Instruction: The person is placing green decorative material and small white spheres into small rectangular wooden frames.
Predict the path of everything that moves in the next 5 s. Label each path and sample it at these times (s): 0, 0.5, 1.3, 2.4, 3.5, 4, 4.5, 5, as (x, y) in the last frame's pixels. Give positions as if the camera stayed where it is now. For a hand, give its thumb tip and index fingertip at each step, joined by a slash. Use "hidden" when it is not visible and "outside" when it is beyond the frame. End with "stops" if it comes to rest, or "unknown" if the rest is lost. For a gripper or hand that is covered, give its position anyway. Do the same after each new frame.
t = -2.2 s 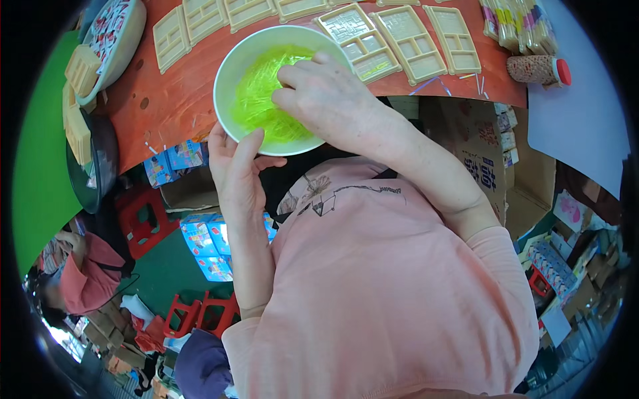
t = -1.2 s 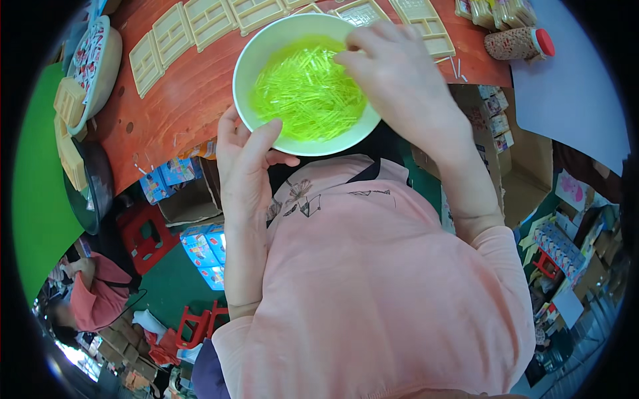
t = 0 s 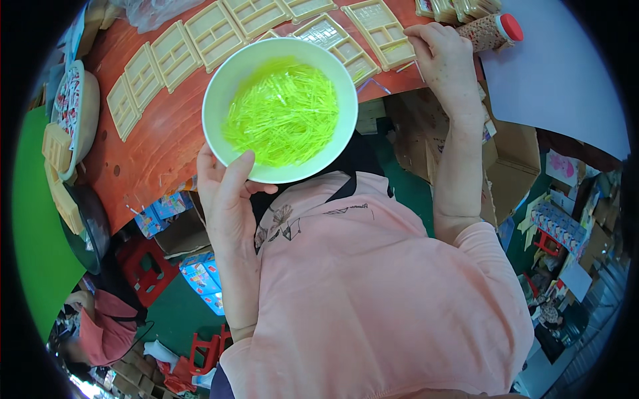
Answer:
white bowl of green sticks: (280, 110) (306, 99) (292, 82) (263, 94) (230, 111) (219, 115) (204, 126) (202, 129)
left hand: (249, 151)/(229, 132) (275, 134)/(249, 114) (259, 116)/(239, 103) (235, 136)/(218, 124) (212, 153)/(200, 147) (206, 155)/(195, 150) (192, 168)/(184, 162) (193, 168)/(187, 162)
right hand: (413, 38)/(410, 29) (328, 77)/(323, 67) outside (292, 11)/(286, 4) (244, 43)/(238, 34) (222, 91)/(219, 80) (217, 143)/(211, 135) (211, 137)/(213, 129)

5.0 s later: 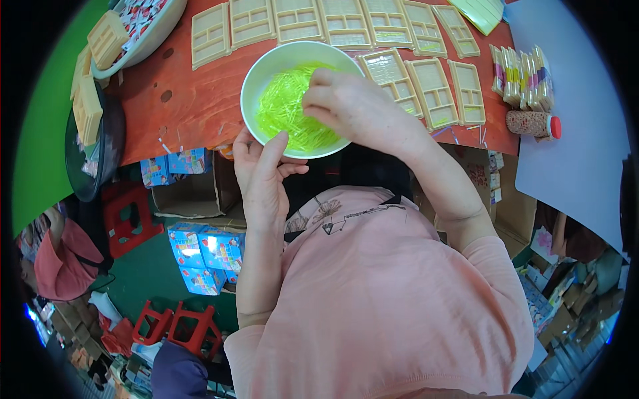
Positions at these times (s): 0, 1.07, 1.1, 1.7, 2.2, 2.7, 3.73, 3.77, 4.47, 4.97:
white bowl of green sticks: (303, 100) (270, 105) (271, 105) (273, 108) (260, 116) (256, 116) (246, 150) (245, 149) (258, 127) (257, 117)
left hand: (282, 131)/(262, 123) (247, 140)/(238, 132) (247, 140)/(238, 133) (247, 144)/(236, 134) (235, 150)/(228, 142) (231, 151)/(225, 141) (224, 175)/(217, 165) (222, 174)/(218, 163) (235, 163)/(229, 154) (231, 155)/(227, 147)
right hand: (314, 111)/(315, 105) (354, 28)/(356, 23) (354, 28)/(356, 24) (309, 22)/(310, 17) (248, 26)/(253, 23) (352, 57)/(351, 51) (381, 64)/(387, 60) (383, 75)/(389, 71) (282, 149)/(279, 137) (267, 139)/(267, 128)

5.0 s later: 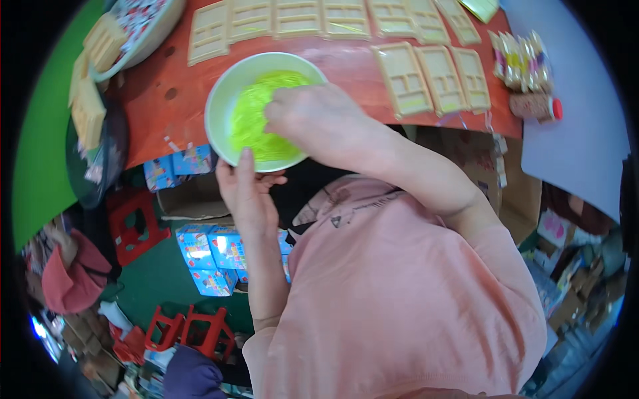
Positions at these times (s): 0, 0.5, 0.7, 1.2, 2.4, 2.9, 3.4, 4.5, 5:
white bowl of green sticks: (267, 112) (246, 127) (235, 138) outside outside stops
bunch of pink packets: hidden hidden hidden (84, 161) (103, 161) (66, 167) (277, 74) (311, 75) (311, 72)
small pink packet: hidden hidden hidden hidden hidden hidden hidden (413, 97) (397, 104)
left hand: (244, 151)/(238, 144) (228, 166)/(224, 159) (211, 178)/(208, 167) (123, 3)/(127, 1) (109, 167)/(98, 154) (65, 162)/(58, 162) (272, 72)/(267, 59) (321, 66)/(314, 48) (320, 66)/(313, 55)
right hand: (281, 132)/(280, 122) (222, 37)/(222, 33) (220, 47)/(222, 40) (269, 136)/(264, 130) (269, 136)/(261, 133) (269, 136)/(263, 133) (303, 61)/(295, 67) (420, 94)/(418, 95) (411, 104)/(414, 96)

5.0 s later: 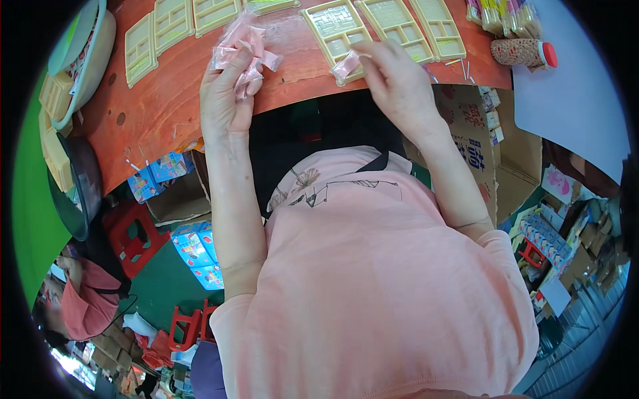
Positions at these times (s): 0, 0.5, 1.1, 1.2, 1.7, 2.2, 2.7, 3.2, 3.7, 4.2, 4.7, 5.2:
bunch of pink packets: (244, 55) (255, 56) (267, 55) (263, 59) (257, 59) (269, 56) (257, 65) (259, 64) (266, 55) (263, 65) (248, 55) (243, 61)
small pink packet: hidden hidden (296, 16) (342, 4) (405, 53) stops
small pink packet: hidden hidden hidden hidden hidden hidden (431, 19) (447, 46) stops
small pink packet: hidden hidden hidden hidden hidden hidden hidden hidden hidden hidden (310, 59) (343, 17)
left hand: (243, 48)/(239, 37) (255, 52)/(251, 40) (274, 56)/(270, 45) (270, 55)/(269, 44) (263, 56)/(260, 44) (278, 58)/(272, 47) (265, 62)/(260, 47) (267, 61)/(263, 47) (278, 52)/(268, 39) (267, 53)/(262, 46) (256, 43)/(249, 39) (245, 50)/(239, 46)
right hand: (360, 63)/(363, 53) (335, 52)/(337, 43) (312, 12)/(313, 10) (359, 4)/(357, 2) (413, 45)/(416, 38) (289, 36)/(289, 24) (439, 21)/(432, 17) (449, 33)/(451, 24) (296, 37)/(302, 22) outside (317, 30)/(311, 19) (306, 69)/(305, 62)

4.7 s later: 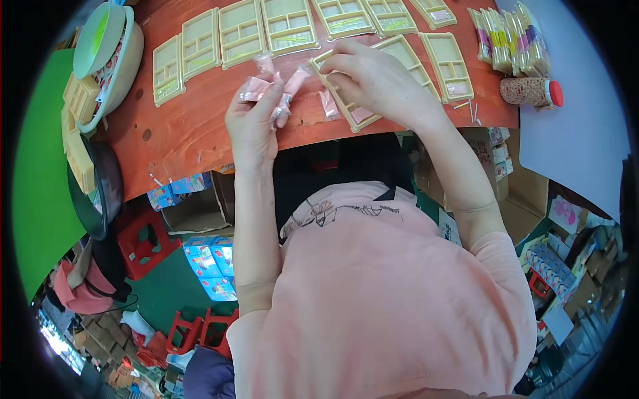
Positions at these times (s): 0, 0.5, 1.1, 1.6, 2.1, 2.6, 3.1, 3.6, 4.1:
bunch of pink packets: (272, 90) (268, 94) (264, 95) (253, 98) (257, 101) (279, 104) (269, 104) (256, 110) (230, 116)
small pink packet: (329, 103) (361, 61) (393, 25) stops
small pink packet: (297, 79) (289, 85) (292, 86) (281, 86) (340, 25) hidden hidden hidden (348, 24)
small pink packet: hidden hidden hidden hidden hidden (294, 69) (288, 41) hidden hidden
small pink packet: hidden hidden hidden hidden hidden hidden hidden (262, 55) (250, 45)
left hand: (280, 83)/(273, 77) (270, 88)/(264, 82) (267, 88)/(262, 80) (255, 89)/(252, 83) (261, 91)/(258, 84) (288, 98)/(284, 88) (279, 95)/(277, 87) (262, 92)/(265, 87) (218, 109)/(226, 91)
right hand: (336, 76)/(332, 64) (325, 110)/(324, 103) (394, 18)/(396, 13) (298, 92)/(302, 85) (346, 24)/(356, 17) (291, 61)/(293, 56) (286, 39)/(297, 29) (259, 46)/(264, 41) (255, 37)/(274, 28)

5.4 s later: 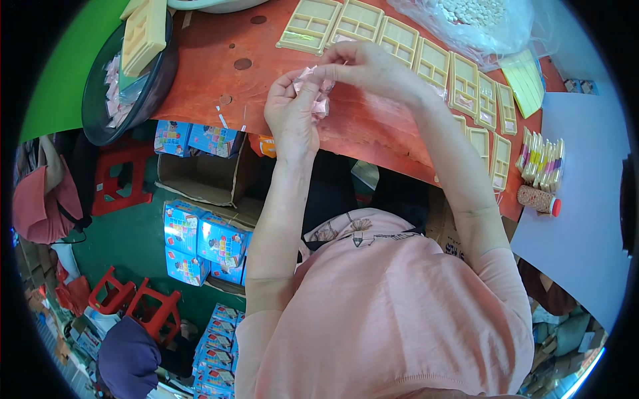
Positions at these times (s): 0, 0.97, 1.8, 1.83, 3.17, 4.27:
bunch of pink packets: (313, 92) (309, 74) (114, 91) stops
bunch of red and white sachets: hidden hidden hidden hidden outside (337, 97)
left hand: (313, 77)/(301, 68) (316, 56)/(290, 45) (101, 92)/(107, 89) (89, 97)/(97, 94) outside (346, 81)/(342, 73)
right hand: (322, 68)/(323, 67) (318, 29)/(326, 23) (342, 57)/(342, 54) (344, 62)/(343, 59) (370, 143)/(368, 136) (369, 79)/(361, 65)

